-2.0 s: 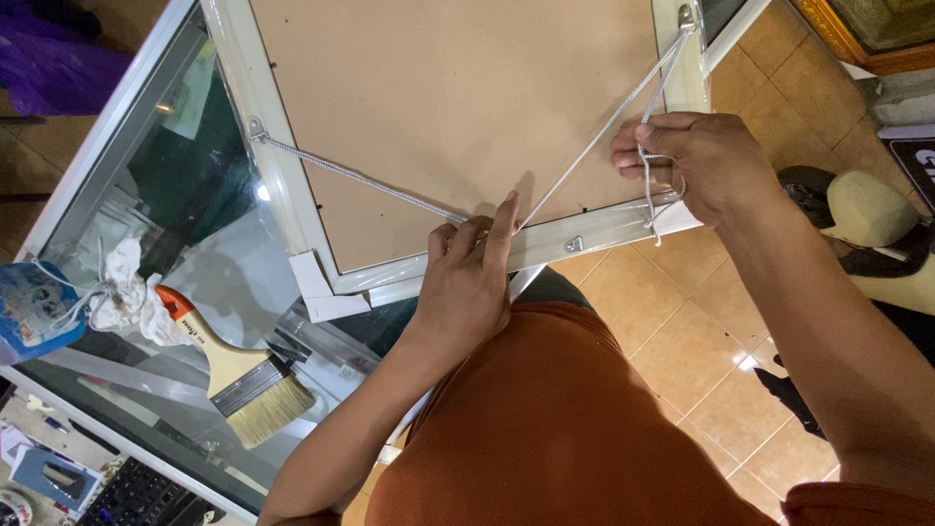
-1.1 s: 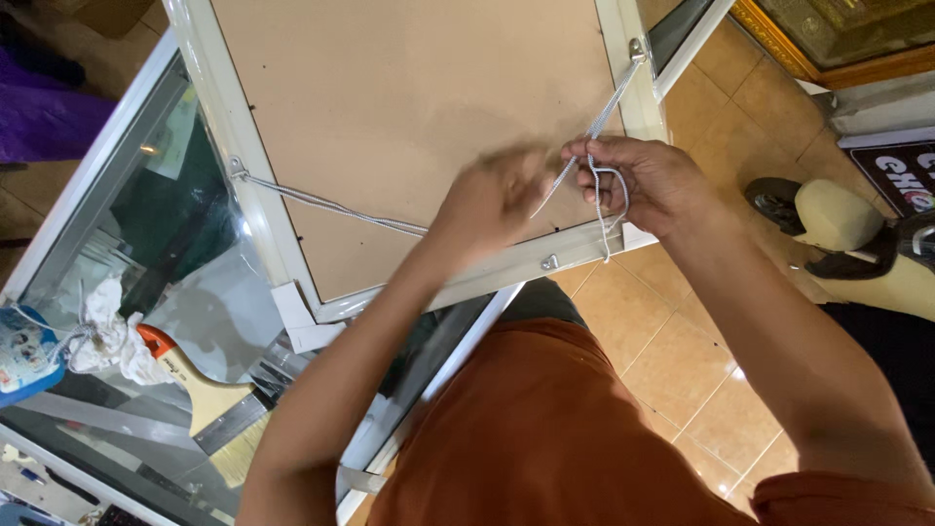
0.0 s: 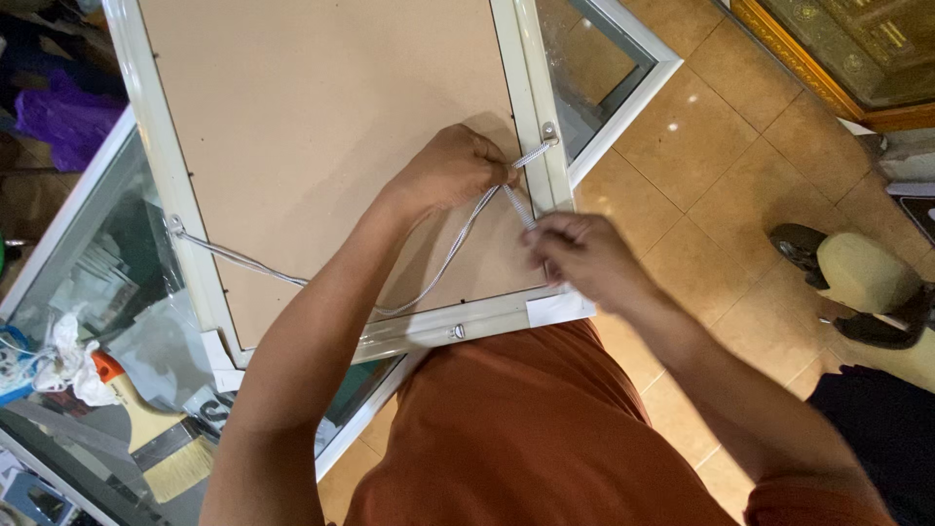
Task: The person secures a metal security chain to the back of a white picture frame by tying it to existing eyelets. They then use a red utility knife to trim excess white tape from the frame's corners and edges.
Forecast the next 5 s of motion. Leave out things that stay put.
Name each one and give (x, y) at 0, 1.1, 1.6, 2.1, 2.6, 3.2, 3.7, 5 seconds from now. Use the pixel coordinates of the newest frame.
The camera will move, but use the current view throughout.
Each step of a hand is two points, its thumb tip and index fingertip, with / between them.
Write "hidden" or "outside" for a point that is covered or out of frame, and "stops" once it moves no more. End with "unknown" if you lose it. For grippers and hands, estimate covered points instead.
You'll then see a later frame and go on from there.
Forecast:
white hanging cord: (409, 304) (428, 280) (430, 279) (428, 281) (431, 282) (430, 276) (363, 294) (351, 285)
left hand: (515, 174)/(513, 180) (524, 178)/(541, 178) (534, 166)/(535, 183) (535, 179)/(531, 195) (528, 186)/(524, 193) (531, 179)/(526, 187) (520, 193)/(518, 191) (522, 169)/(520, 176)
right hand: (533, 241)/(524, 242) (555, 153)/(576, 134) (536, 193)/(551, 167) (555, 186)/(550, 187) (554, 224)/(567, 231) (537, 184)/(538, 180) (546, 196)/(541, 199) (538, 184)/(546, 169)

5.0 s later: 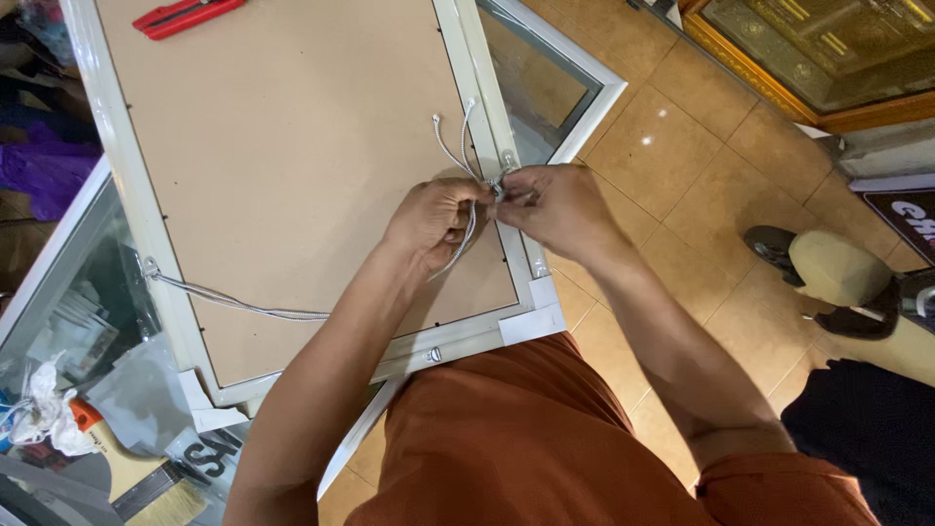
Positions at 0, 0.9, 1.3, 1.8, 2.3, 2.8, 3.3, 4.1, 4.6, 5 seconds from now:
white hanging cord: (321, 316) (326, 316) (327, 315) (351, 318) (332, 317) (327, 308) (353, 307) (329, 306) (341, 305) (348, 306)
right hand: (496, 207)/(504, 193) (498, 193)/(493, 202) (504, 193)/(501, 209) (507, 139)/(517, 161) (479, 109)/(490, 80) (509, 189)/(511, 189) (496, 140)/(510, 162) (494, 206)/(504, 186) (514, 191)/(519, 207) (511, 192)/(517, 209)

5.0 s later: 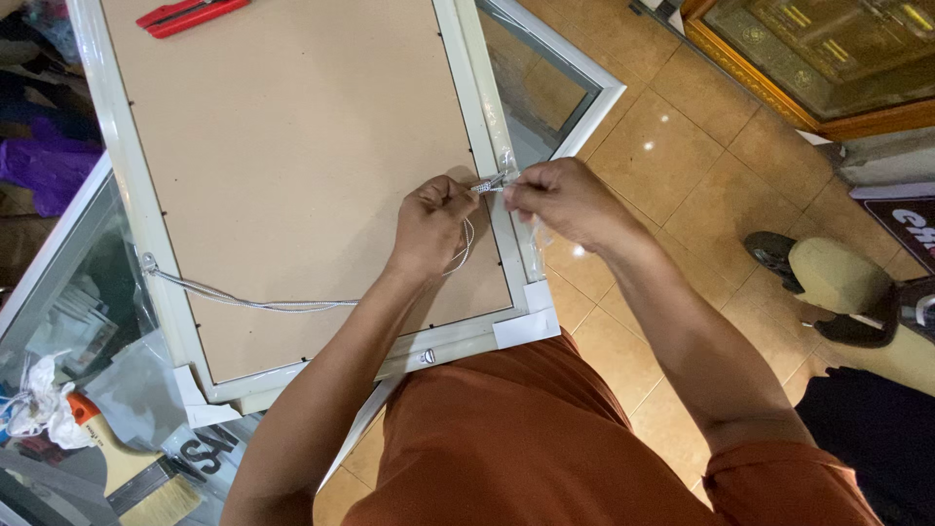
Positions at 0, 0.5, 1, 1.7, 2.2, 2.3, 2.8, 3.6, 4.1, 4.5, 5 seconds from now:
white hanging cord: (345, 304) (341, 306) (330, 295) (335, 297) (324, 296) (331, 295) (324, 296) (338, 291) (325, 290) (335, 287) (338, 285)
left hand: (472, 193)/(470, 209) (473, 223)/(474, 217) (475, 181)/(481, 191) (479, 209)/(480, 201) (477, 194)/(488, 179) (479, 188)/(481, 184) (478, 160)/(476, 169) (480, 158)/(483, 167) (481, 155)/(484, 165) stops
right hand: (508, 195)/(515, 212) (479, 157)/(494, 155) (495, 208)/(509, 200) (497, 155)/(496, 158) (527, 171)/(523, 155) (518, 186)/(523, 176) (504, 178)/(511, 170) (510, 173)/(514, 165) (515, 168)/(512, 154) (515, 165)/(511, 159) (512, 164)/(519, 153)

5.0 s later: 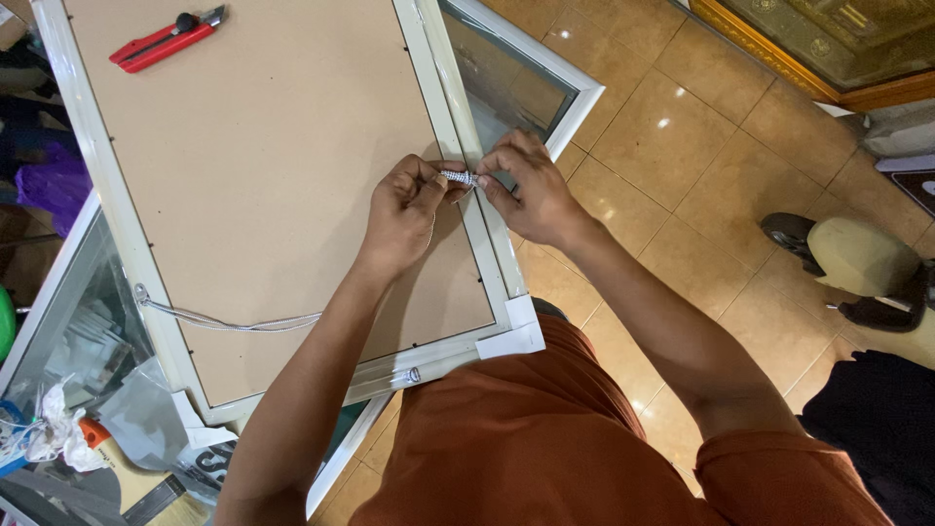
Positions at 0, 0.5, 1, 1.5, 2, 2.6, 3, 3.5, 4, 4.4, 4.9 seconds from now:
white hanging cord: (310, 319) (312, 314) (316, 308) (317, 308) (318, 310) (321, 312) (326, 314) (324, 315) (329, 315) stops
left hand: (441, 173)/(445, 185) (446, 175)/(447, 183) (447, 177)/(448, 185) (449, 177)/(452, 185) (449, 182)/(453, 190) (452, 205)/(458, 203) (454, 209)/(455, 214) (447, 209)/(450, 211) (446, 218)/(456, 211) (461, 243)/(456, 219) (469, 255)/(467, 244)
right hand: (483, 182)/(488, 171) (488, 189)/(487, 176) (488, 181)/(491, 171) (491, 184)/(494, 177) (484, 191)/(487, 181) (485, 201)/(500, 199) (479, 214)/(495, 217) (484, 220)/(496, 218) (480, 218)/(481, 225) stops

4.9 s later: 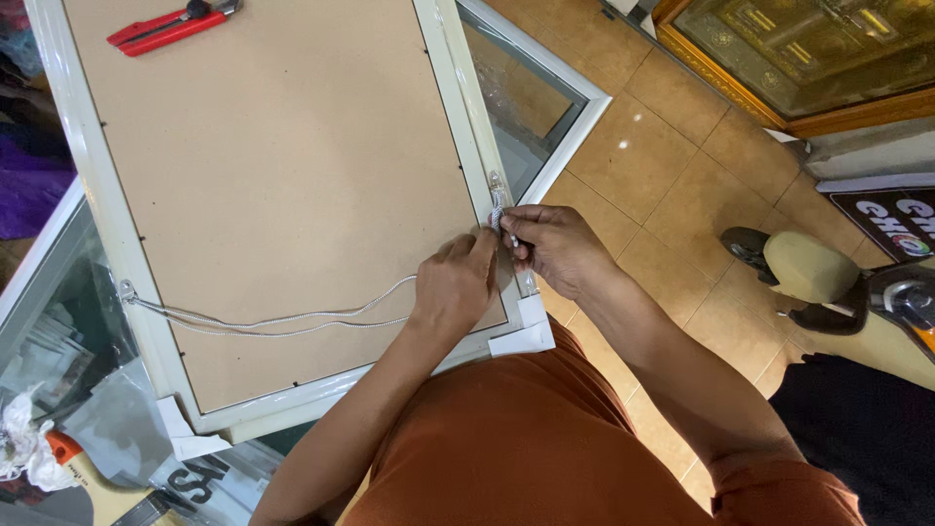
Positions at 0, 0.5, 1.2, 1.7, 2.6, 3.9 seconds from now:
white hanging cord: (351, 316) (350, 314) (333, 314) (328, 316) (347, 314) (340, 317)
left hand: (490, 253)/(489, 241) (496, 260)/(492, 235) (471, 211)/(436, 239) (454, 213)/(434, 239) (502, 193)/(491, 190) (480, 219)/(467, 215)
right hand: (507, 217)/(495, 224) (490, 211)/(495, 228) (501, 194)/(520, 194) (512, 185)/(523, 185) (521, 183)/(522, 187) (516, 160)/(541, 171)

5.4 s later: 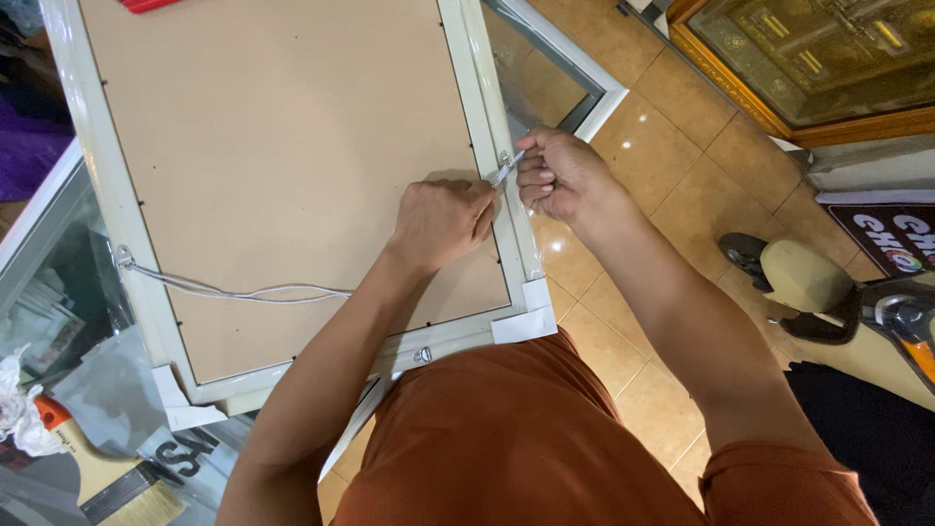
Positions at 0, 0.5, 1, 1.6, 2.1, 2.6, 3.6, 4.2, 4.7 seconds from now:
white hanging cord: (340, 294) (347, 299) (351, 300) (361, 302) (351, 315) (379, 354) (371, 353) stops
red utility knife: (148, 4) (148, 4) (148, 4) hidden hidden hidden (144, 35) (164, 146) (327, 399)
left hand: (491, 199)/(476, 207) (504, 195)/(473, 169) (505, 181)/(495, 171) (466, 230)/(470, 217) (378, 339)/(376, 327) (372, 410)/(342, 387) (406, 392)/(391, 401) (448, 348)/(463, 345) (464, 395)/(447, 413)
right hand: (518, 143)/(537, 149) (519, 139)/(532, 147) (519, 141)/(543, 150) (522, 145)/(548, 155) (551, 132)/(560, 158) (553, 158)/(567, 173) (187, 4)/outside (201, 94)/(202, 103) (321, 256)/(287, 262)

